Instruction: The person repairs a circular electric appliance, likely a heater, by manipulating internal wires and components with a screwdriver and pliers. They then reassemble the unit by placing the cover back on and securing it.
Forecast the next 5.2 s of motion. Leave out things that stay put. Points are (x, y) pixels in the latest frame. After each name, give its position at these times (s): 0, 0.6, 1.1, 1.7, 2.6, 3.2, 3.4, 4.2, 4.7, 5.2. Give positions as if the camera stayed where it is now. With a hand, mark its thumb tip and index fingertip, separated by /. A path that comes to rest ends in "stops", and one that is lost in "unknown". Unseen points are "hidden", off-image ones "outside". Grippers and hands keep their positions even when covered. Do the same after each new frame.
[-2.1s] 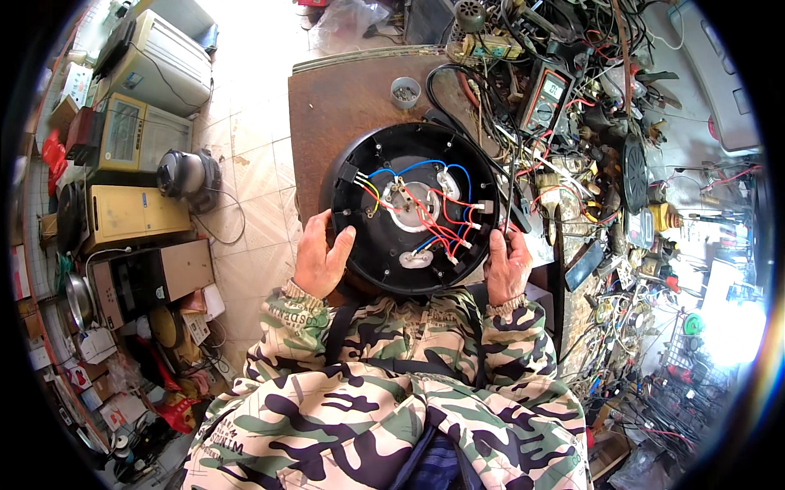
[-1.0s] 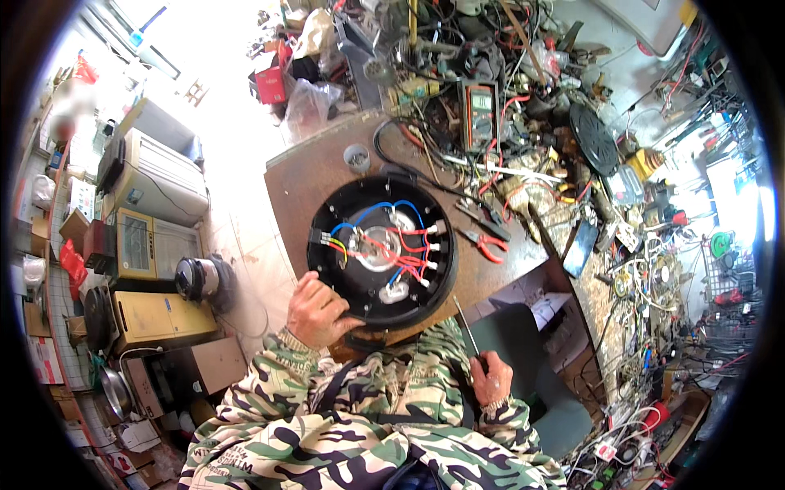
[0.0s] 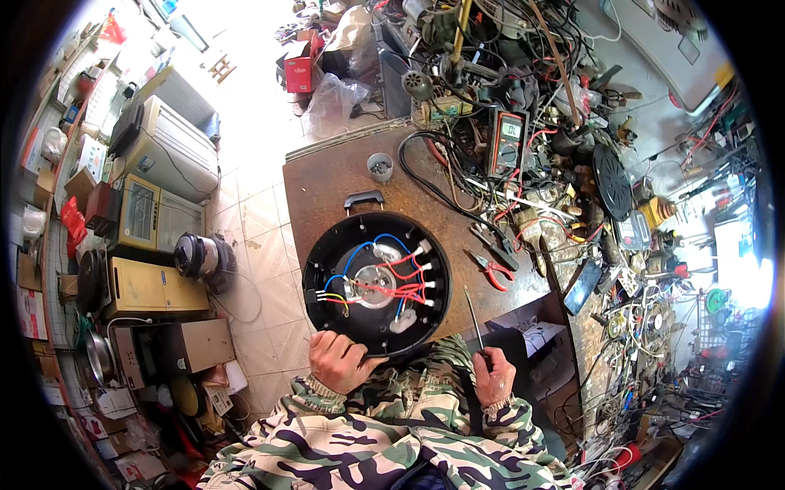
round black base housing with wires and white insulation: (374, 287) (381, 274) (388, 274) (372, 296) (374, 295) (379, 291) (378, 290) (387, 289) (388, 289) (396, 288)
black electric pan with silver heating plate: (378, 282) (380, 270) (390, 256) (382, 272) (382, 275) (379, 279) (385, 282) (388, 288) (390, 290) (397, 294)
long flathead screwdriver with black handle: (477, 328) (491, 327) (481, 240) (458, 254) (453, 257) (471, 241) (483, 261) (464, 371) (465, 367) (503, 332)
left hand: (382, 355)/(360, 355) (397, 345)/(380, 340) (373, 214)/(368, 197) (377, 213)/(371, 214) (385, 195)/(384, 194) (351, 216)/(347, 203) (339, 245)/(334, 223) (398, 349)/(399, 335) (397, 349)/(400, 337) (390, 351)/(395, 338)
right hand: (475, 356)/(482, 353) (469, 356)/(477, 354) (446, 306)/(461, 297) (428, 319)/(444, 306) (425, 320)/(440, 308) (434, 308)/(448, 303) (456, 318)/(458, 310) (442, 396)/(443, 376) (441, 390)/(448, 375) (465, 363)/(468, 358)

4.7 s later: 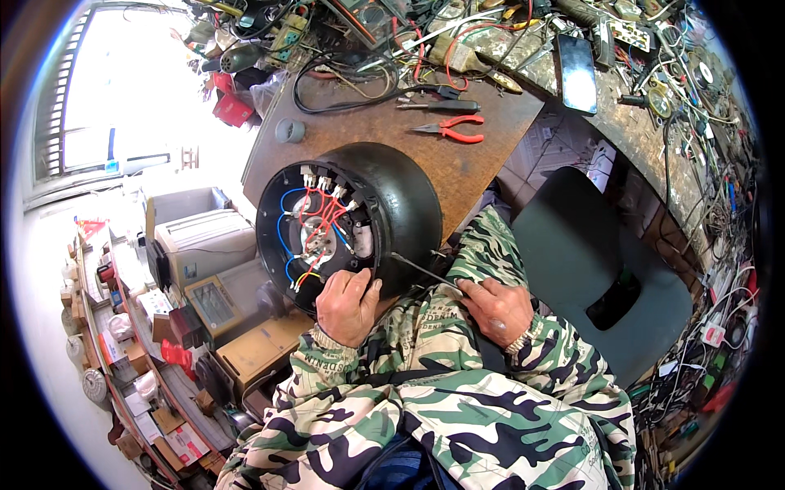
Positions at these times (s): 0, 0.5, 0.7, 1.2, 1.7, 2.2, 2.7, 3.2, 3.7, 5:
round black base housing with wires and white insulation: (321, 235) (313, 232) (294, 228) (255, 226) (235, 228) (205, 234) (193, 232) (187, 234) (212, 246) (222, 243)
black electric pan with silver heating plate: (375, 220) (375, 221) (361, 228) stops
long flathead screwdriver with black handle: (433, 276) (436, 212) (429, 197) (424, 157) (399, 132) (366, 148) stops
left hand: (376, 284)/(368, 271) (351, 294)/(343, 281) (305, 287)/(298, 276) (223, 272)/(227, 266) (201, 266)/(210, 261) (158, 276)/(169, 266) (145, 284)/(155, 271) (149, 289)/(150, 272) (170, 299)/(174, 284) (181, 290)/(189, 275)
right hand: (465, 302)/(462, 280) (465, 260)/(472, 249) (456, 241)/(462, 232) (462, 189)/(466, 175) (434, 152)/(433, 133) (428, 156)/(428, 135) (338, 175)/(345, 161) (383, 223)/(386, 215) (290, 232)/(285, 219) (312, 231)/(316, 224)

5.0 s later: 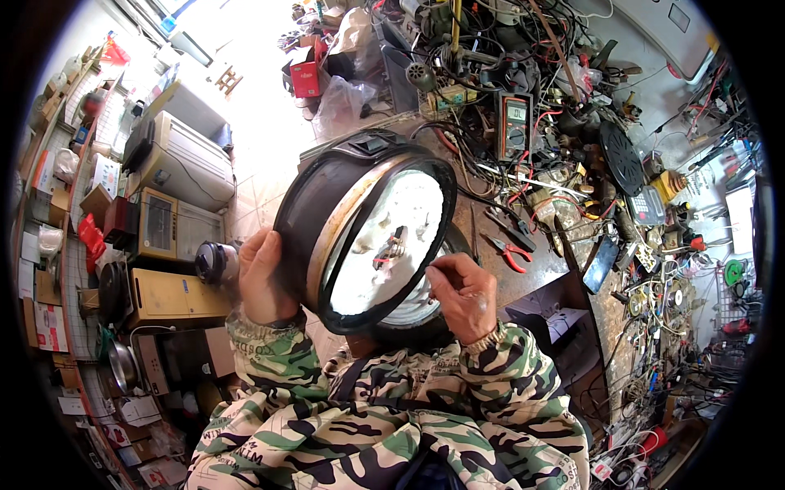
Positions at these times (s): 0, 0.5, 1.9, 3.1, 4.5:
round black base housing with wires and white insulation: (365, 233) (388, 237) (471, 237) (645, 186) (637, 165)
left hand: (266, 234)/(288, 228) (291, 235)/(314, 233) (377, 192)/(408, 186) (295, 251)/(304, 248) (394, 296)/(390, 291)
right hand: (429, 273)/(431, 269) (415, 270)/(419, 249) (530, 277)/(511, 264) (655, 219)/(640, 217) (553, 272)/(546, 276)

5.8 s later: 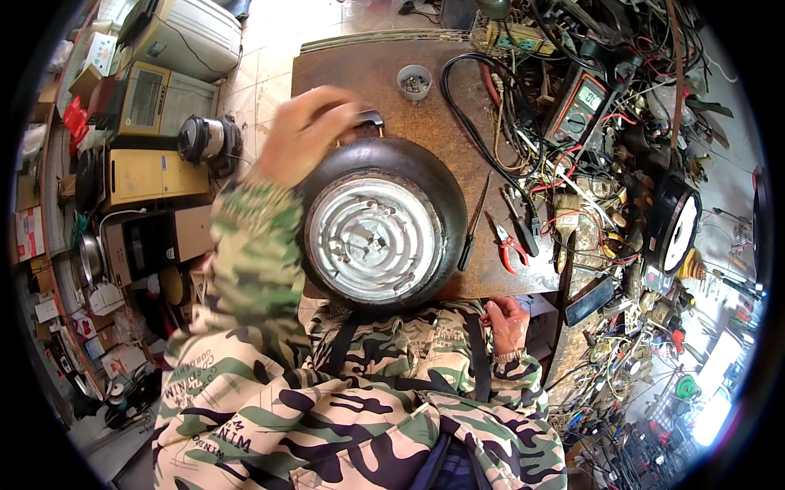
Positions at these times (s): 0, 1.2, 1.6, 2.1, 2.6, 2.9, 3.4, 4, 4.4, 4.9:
left hand: (350, 113)/(357, 113) (337, 277)/(332, 276) (332, 275)/(333, 272) (321, 273)/(322, 267) (313, 276)/(321, 273) (322, 287)/(334, 288) (345, 297)/(362, 293) (297, 266)/(310, 262) (292, 276)/(309, 269) (292, 283)/(309, 273)
right hand: (490, 302)/(489, 298) (452, 279)/(457, 275) (462, 271)/(467, 269) (468, 271)/(470, 268) (477, 265)/(477, 263) (479, 262)/(480, 259) (471, 258)/(472, 255) (523, 222)/(522, 221) (545, 193)/(543, 192) (551, 221)/(554, 220)

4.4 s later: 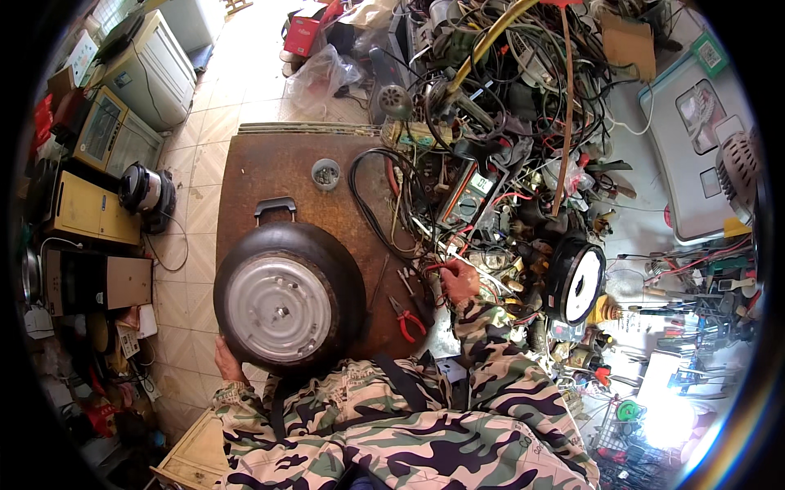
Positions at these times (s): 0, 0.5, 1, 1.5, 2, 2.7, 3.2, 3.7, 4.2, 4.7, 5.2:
small gray cup of screws: (325, 173) (325, 173) (325, 173) (321, 176) (409, 298) (501, 359) (502, 365) (503, 261) (505, 268) stops
left hand: (213, 336)/(228, 331) (213, 341)/(228, 335) (218, 340)/(232, 333) (231, 384)/(239, 380) (201, 317)/(201, 310) (248, 256)/(249, 252) (246, 253)/(249, 249) (253, 258)/(256, 254) (255, 266)/(255, 257) (235, 329)/(222, 313) (239, 325)/(221, 306)
right hand: (442, 268)/(441, 267) (449, 292)/(452, 291) (396, 256)/(408, 241) (327, 190)/(326, 161) (395, 308)/(421, 281) (480, 355)/(509, 354) (486, 362)/(513, 361) (487, 270)/(517, 262) (458, 320)/(471, 311) (397, 344)/(402, 331) (367, 362)/(370, 348)

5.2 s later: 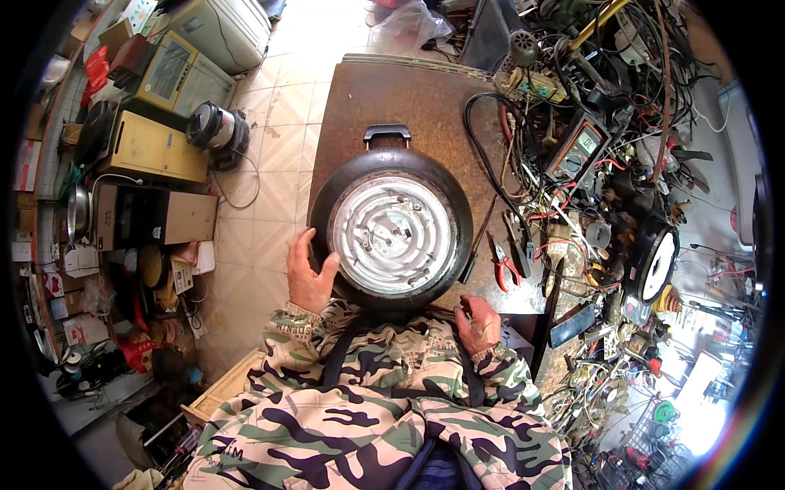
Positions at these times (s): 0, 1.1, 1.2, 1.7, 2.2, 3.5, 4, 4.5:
left hand: (329, 253)/(310, 229) (379, 231)/(388, 210) (380, 231)/(388, 210) (378, 232)/(375, 219) (390, 241)/(398, 213) (381, 231)/(397, 209) (363, 221)/(374, 203) (353, 232)/(354, 215)
right hand: (459, 310)/(465, 295) (434, 303)/(466, 276) stops

